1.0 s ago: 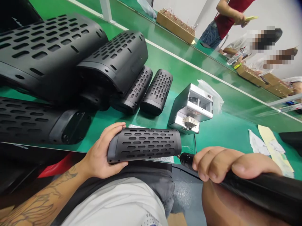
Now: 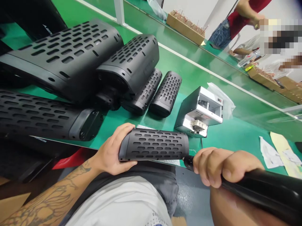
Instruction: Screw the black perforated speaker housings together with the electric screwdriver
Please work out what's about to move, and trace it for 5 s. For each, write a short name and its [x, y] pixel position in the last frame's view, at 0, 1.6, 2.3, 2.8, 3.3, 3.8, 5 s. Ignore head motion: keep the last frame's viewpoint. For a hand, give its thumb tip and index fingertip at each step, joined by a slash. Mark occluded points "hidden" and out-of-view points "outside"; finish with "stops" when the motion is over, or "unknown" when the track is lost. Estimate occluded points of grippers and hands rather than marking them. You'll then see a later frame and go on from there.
black electric screwdriver: [250, 181] hidden hidden hidden [208, 223] [257, 215] hidden
black perforated speaker housing: [154, 146] [151, 147] [149, 148] [153, 146] [152, 146] [152, 146] [148, 149]
left hand: [133, 157]/[132, 127] [148, 169]/[155, 159] [148, 172]/[151, 179] [134, 160]/[138, 129] [135, 160]/[138, 133] [135, 156]/[135, 132] [142, 171]/[149, 159]

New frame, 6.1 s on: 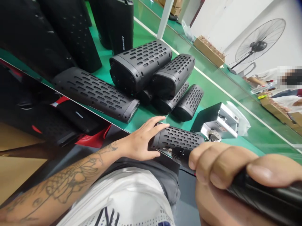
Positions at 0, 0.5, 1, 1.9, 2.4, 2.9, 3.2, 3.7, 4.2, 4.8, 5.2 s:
black electric screwdriver: [243, 183] [210, 165] [216, 173] [290, 144] [280, 146] [279, 163] [278, 180] [267, 176] [283, 174] [281, 148] [271, 152]
black perforated speaker housing: [176, 142] [173, 139] [173, 138] [178, 158] [180, 140] [174, 137] [175, 137] [176, 138] stops
left hand: [157, 152]/[170, 126] [159, 151]/[169, 128] [159, 150]/[168, 128] [168, 173]/[195, 160] [168, 148]/[185, 128] [158, 141]/[161, 117] [159, 141]/[164, 118] [158, 143]/[164, 119] [157, 144]/[164, 121] [158, 147]/[163, 122] [159, 147]/[165, 122]

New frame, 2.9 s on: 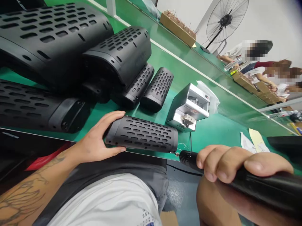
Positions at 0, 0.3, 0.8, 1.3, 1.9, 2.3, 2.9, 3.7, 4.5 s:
black electric screwdriver: [236, 143] [232, 169] [221, 165] [240, 155] [241, 122] [228, 132] [183, 169] hidden hidden
left hand: [125, 144]/[123, 115] [125, 144]/[124, 116] [125, 146]/[124, 117] [125, 147]/[122, 120] [128, 150]/[122, 121] [127, 150]/[123, 120] [128, 152]/[124, 121] [131, 154]/[125, 124] [128, 153]/[125, 123]

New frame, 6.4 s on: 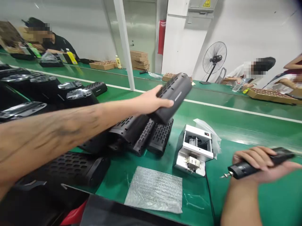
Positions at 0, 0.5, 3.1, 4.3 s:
black electric screwdriver: [260, 163] [239, 160] outside outside
black perforated speaker housing: [171, 98] [177, 108] [170, 125] [170, 125]
black perforated speaker housing: [129, 129] [129, 129] [152, 187] [152, 188]
left hand: [172, 105]/[164, 91] [181, 112]/[177, 107] [134, 199]/[141, 172] [135, 201]/[143, 172]
right hand: [288, 163]/[272, 157] [261, 153]/[248, 154] outside outside

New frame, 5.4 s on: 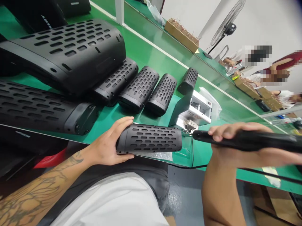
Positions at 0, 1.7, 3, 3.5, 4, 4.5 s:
black electric screwdriver: [248, 140] [229, 152] hidden hidden [110, 188] [232, 195]
black perforated speaker housing: [149, 139] [149, 139] [146, 138] [144, 138] [144, 139] [146, 148]
left hand: [131, 151]/[133, 121] [134, 151]/[133, 122] [137, 156]/[135, 121] [137, 157]/[136, 121] [137, 157]/[135, 121] [136, 173]/[125, 141]

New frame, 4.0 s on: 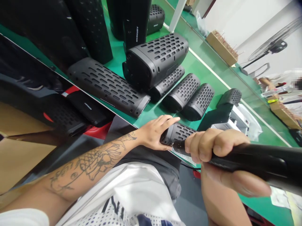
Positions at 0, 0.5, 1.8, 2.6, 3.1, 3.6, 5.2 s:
black electric screwdriver: [238, 158] outside [297, 155] outside [297, 178] [293, 182] hidden
black perforated speaker housing: [183, 136] [184, 144] [179, 133] [180, 133] [181, 135] [180, 134] [195, 137]
left hand: [171, 150]/[180, 118] [169, 163]/[173, 133] [183, 148]/[193, 128] [184, 149]/[193, 128] [183, 149]/[194, 129] [184, 151]/[194, 129] [206, 162]/[209, 163]

